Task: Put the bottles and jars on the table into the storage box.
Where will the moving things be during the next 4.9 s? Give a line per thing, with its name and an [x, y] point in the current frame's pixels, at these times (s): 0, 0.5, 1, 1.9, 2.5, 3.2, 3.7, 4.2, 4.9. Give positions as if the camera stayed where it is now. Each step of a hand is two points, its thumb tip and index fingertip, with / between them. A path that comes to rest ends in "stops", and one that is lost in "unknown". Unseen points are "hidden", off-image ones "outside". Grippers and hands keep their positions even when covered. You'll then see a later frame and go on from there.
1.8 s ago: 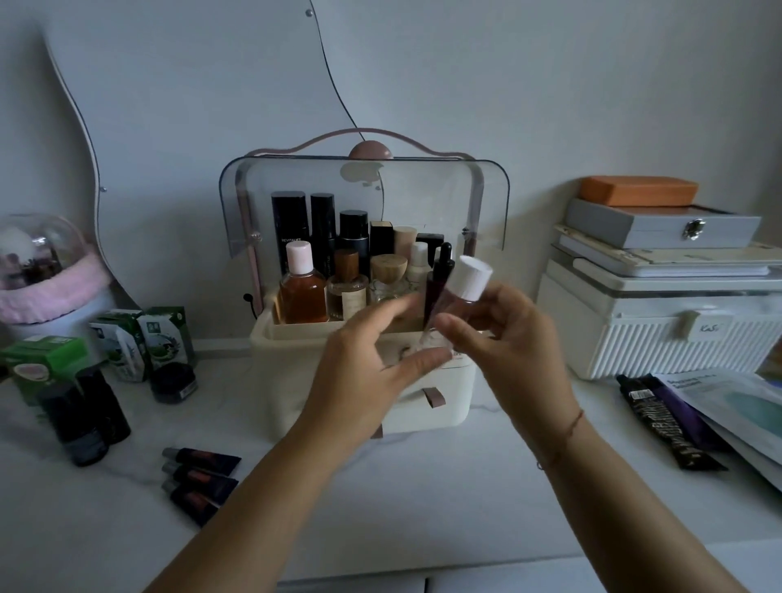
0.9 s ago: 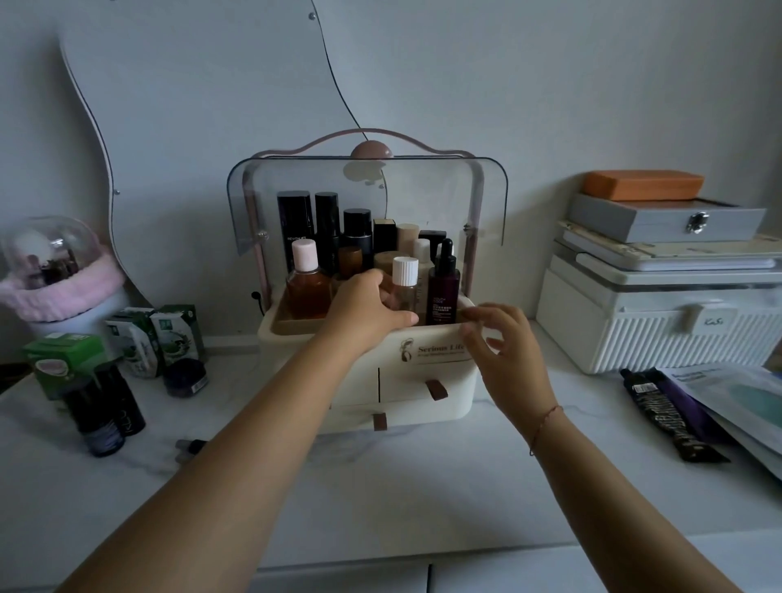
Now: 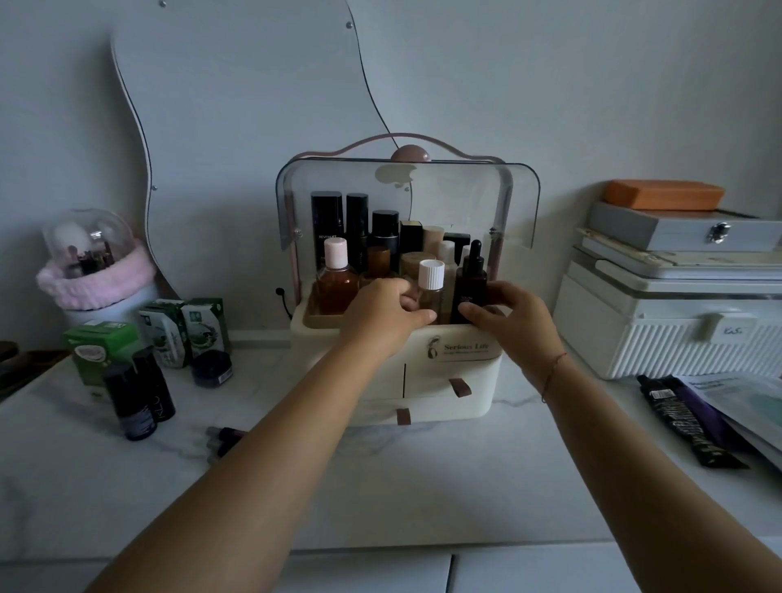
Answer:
small dark jar: [211, 368] [211, 368] [220, 361] [237, 364] [307, 306] [380, 314] stops
thick dark bottle with black cap: [128, 401] [128, 401] [128, 401] [128, 401] [128, 401] [128, 401] [128, 401] [120, 393] [247, 323]
slim black bottle: [154, 384] [154, 384] [154, 384] [154, 384] [154, 384] [154, 384] [154, 384] [150, 383] [288, 317]
left hand: [435, 310]/[421, 294] [318, 384]/[305, 357] [243, 368]/[216, 339] [257, 370]/[230, 361] [339, 318]/[311, 277] [400, 319]/[392, 302] [309, 304]/[290, 277] [165, 385]/[124, 377] [305, 332]/[282, 328]
right hand: [459, 304]/[470, 284] [494, 343]/[506, 326] [455, 417]/[456, 410] [452, 420]/[450, 417] [447, 421]/[446, 418] [450, 423]/[449, 419] [456, 422]/[453, 418] [454, 423]/[453, 418] [371, 365]/[372, 343]

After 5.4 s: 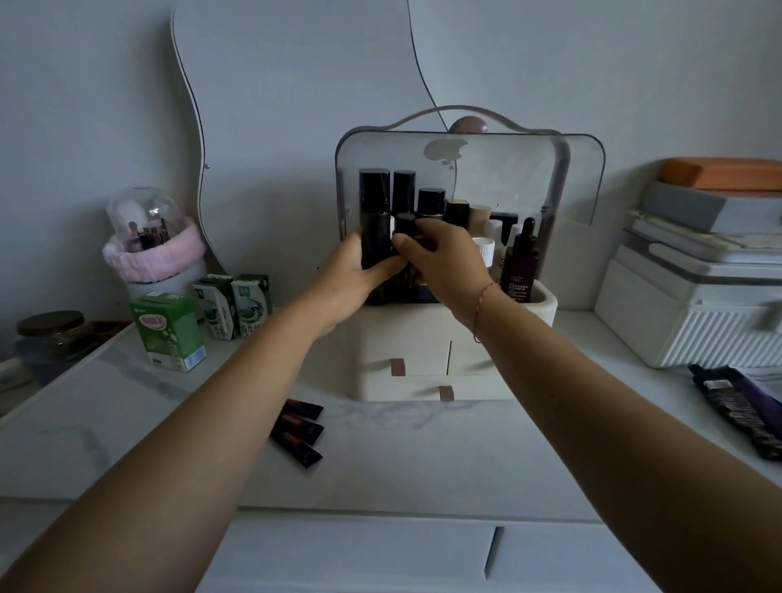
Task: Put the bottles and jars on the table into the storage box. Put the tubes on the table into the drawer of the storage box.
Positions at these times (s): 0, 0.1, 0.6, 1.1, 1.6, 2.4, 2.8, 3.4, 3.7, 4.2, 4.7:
thick dark bottle with black cap: [375, 253] [374, 255] [366, 270] stops
slim black bottle: [406, 254] [407, 262] [396, 272] stops
bunch of three small dark tubes: [298, 429] [298, 429] [298, 429] [298, 429] [298, 429] [298, 429] [298, 429] [295, 425] [284, 416] [424, 355] [406, 401]
small cream drawer: [404, 358] [404, 358] [404, 358] [404, 358] [404, 358] [406, 400] [410, 416] stops
small cream drawer: [474, 359] [474, 359] [474, 359] [474, 359] [474, 359] [537, 403] [540, 415] [533, 414] stops
left hand: [407, 251]/[400, 230] [397, 251]/[387, 234] [386, 263]/[379, 231] [376, 265]/[351, 236] [354, 351]/[346, 344] [409, 429]/[423, 439] [383, 452]/[397, 459] [317, 440]/[317, 395] [299, 419]/[287, 405] [430, 379]/[442, 349] [430, 388]/[436, 373]
right hand: [394, 234]/[399, 251] [397, 240]/[398, 254] [394, 266]/[394, 259] [400, 272]/[408, 260] [454, 363]/[439, 386] [550, 424]/[526, 442] [580, 449]/[534, 475] [401, 489]/[394, 492] [388, 496]/[379, 494] [472, 332]/[459, 323] [549, 364]/[534, 357]

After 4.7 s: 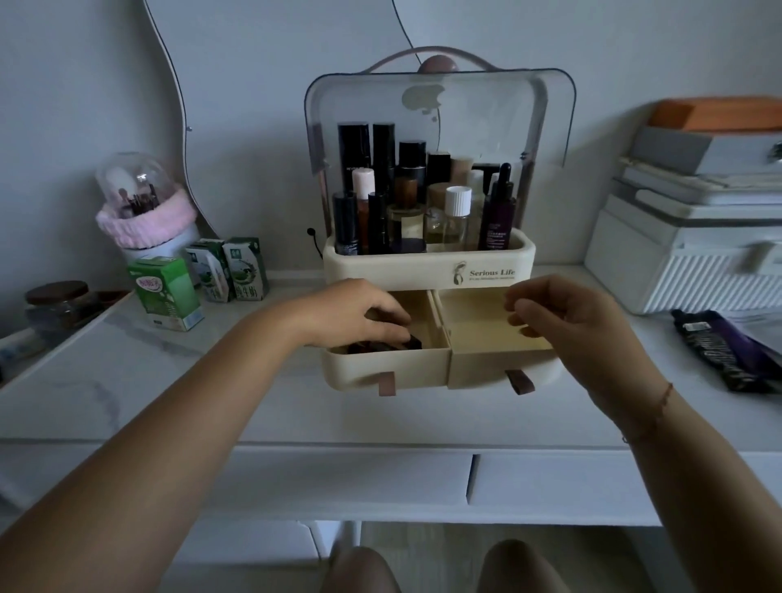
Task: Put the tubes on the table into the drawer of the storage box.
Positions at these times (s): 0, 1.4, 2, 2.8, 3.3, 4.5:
bunch of three small dark tubes: [385, 344] hidden [438, 320] stops
small cream drawer: [387, 359] [387, 359] [387, 359] [387, 359] [387, 359] [380, 318]
small cream drawer: [505, 355] [505, 355] [505, 355] [505, 355] [505, 355] [483, 309]
black tube with white print: [720, 352] [649, 273] [468, 321] [468, 321] [468, 321] hidden
purple tube: [748, 348] [748, 348] [748, 348] [674, 321] [525, 308] hidden
left hand: [408, 332]/[416, 319] [459, 372]/[454, 342] [457, 358]/[462, 343] [460, 356]/[464, 344] [456, 354]/[463, 344] [369, 315]/[346, 294]
right hand: [518, 303]/[503, 296] [681, 271]/[694, 247] [546, 299]/[539, 295] [677, 325]/[685, 316] [519, 304]/[512, 294] [497, 307]/[504, 283]

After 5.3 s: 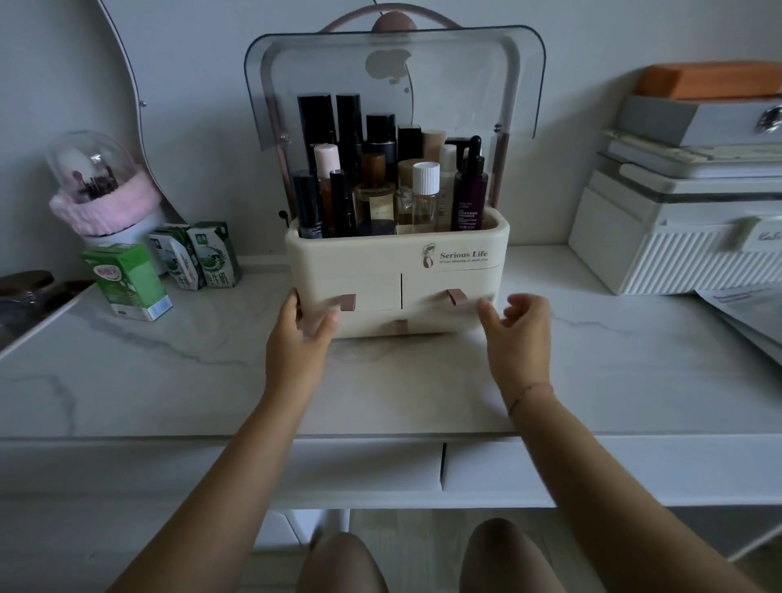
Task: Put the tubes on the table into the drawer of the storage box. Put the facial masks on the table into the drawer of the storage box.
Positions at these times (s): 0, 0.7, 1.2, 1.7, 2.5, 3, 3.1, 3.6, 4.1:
wide cream drawer: [401, 322] [397, 346] [407, 374] [401, 365] stops
mask packets with green oval: [751, 314] [751, 314] [751, 314] [751, 314] [752, 341] [680, 330] [695, 341] [733, 321] [684, 347]
left hand: [335, 311]/[308, 286] [301, 308]/[298, 300] [304, 357]/[288, 338] [539, 313]/[509, 268] outside/[762, 331] [733, 341]/[728, 343] [740, 352]/[734, 348] [671, 292]/[561, 223] [672, 322]/[629, 286]
right hand: [482, 298]/[504, 297] [393, 355]/[385, 371] [497, 354]/[513, 330] [672, 321]/[705, 292] outside outside outside outside [753, 347]/[769, 333]

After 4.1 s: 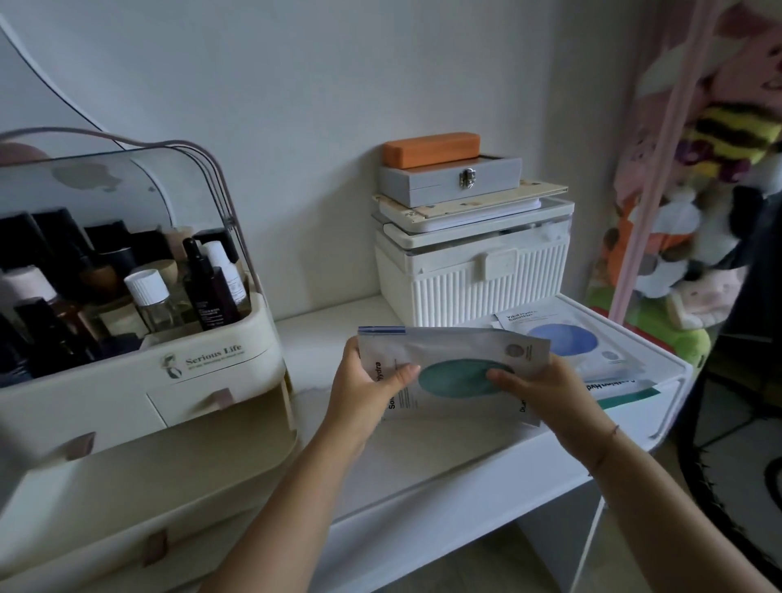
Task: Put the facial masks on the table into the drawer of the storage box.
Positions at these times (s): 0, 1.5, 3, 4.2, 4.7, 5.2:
mask packets with green oval: [462, 377] [195, 448] [194, 452] [194, 452] [194, 452] hidden
mask packets with blue oval: [563, 340] [563, 340] [557, 340] [485, 358] [501, 361] [272, 414]
left hand: [422, 368]/[389, 341] [87, 502]/[100, 485] [577, 386]/[557, 351] [443, 359]/[422, 336] [434, 376]/[423, 364] [139, 451]/[105, 416]
right hand: [488, 371]/[492, 357] [220, 448]/[241, 447] [655, 371]/[654, 378] [542, 359]/[535, 349] [532, 368]/[539, 343] [322, 403]/[351, 360]

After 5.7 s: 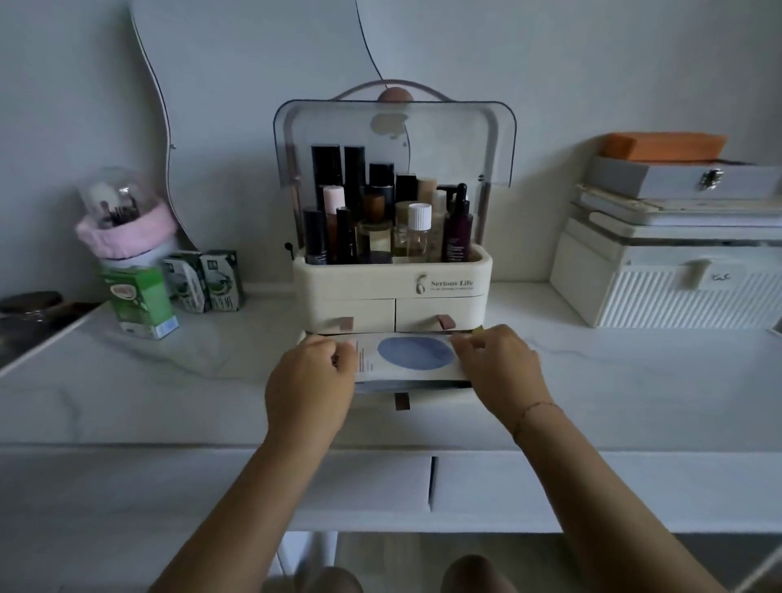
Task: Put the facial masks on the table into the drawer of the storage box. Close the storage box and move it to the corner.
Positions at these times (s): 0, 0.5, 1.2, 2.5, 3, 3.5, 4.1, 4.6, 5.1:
thick dark bottle with black cap: [315, 237] [315, 237] [315, 237] [315, 237] [315, 237] [314, 237] [312, 229] [310, 222] [310, 222]
wide cream drawer: [401, 397] [401, 397] [396, 383] [394, 346] [394, 339] stops
transparent storage box lid: [395, 143] [395, 143] [395, 143] [395, 143] [395, 143] [395, 143] [395, 143] [395, 143] [397, 204]
left hand: [339, 335]/[338, 372] [345, 371]/[343, 352] [336, 387]/[290, 335] [336, 340]/[317, 316] [322, 238]/[293, 212] [320, 242]/[302, 227] [325, 238]/[316, 224] [277, 155]/[260, 139] [307, 239]/[293, 219]
right hand: [460, 329]/[461, 359] [456, 375]/[453, 351] [446, 381]/[488, 326] [453, 336]/[476, 314] [447, 226]/[470, 203] [450, 241]/[456, 218] [416, 200]/[410, 190] [496, 148]/[532, 120] [458, 257]/[488, 222]

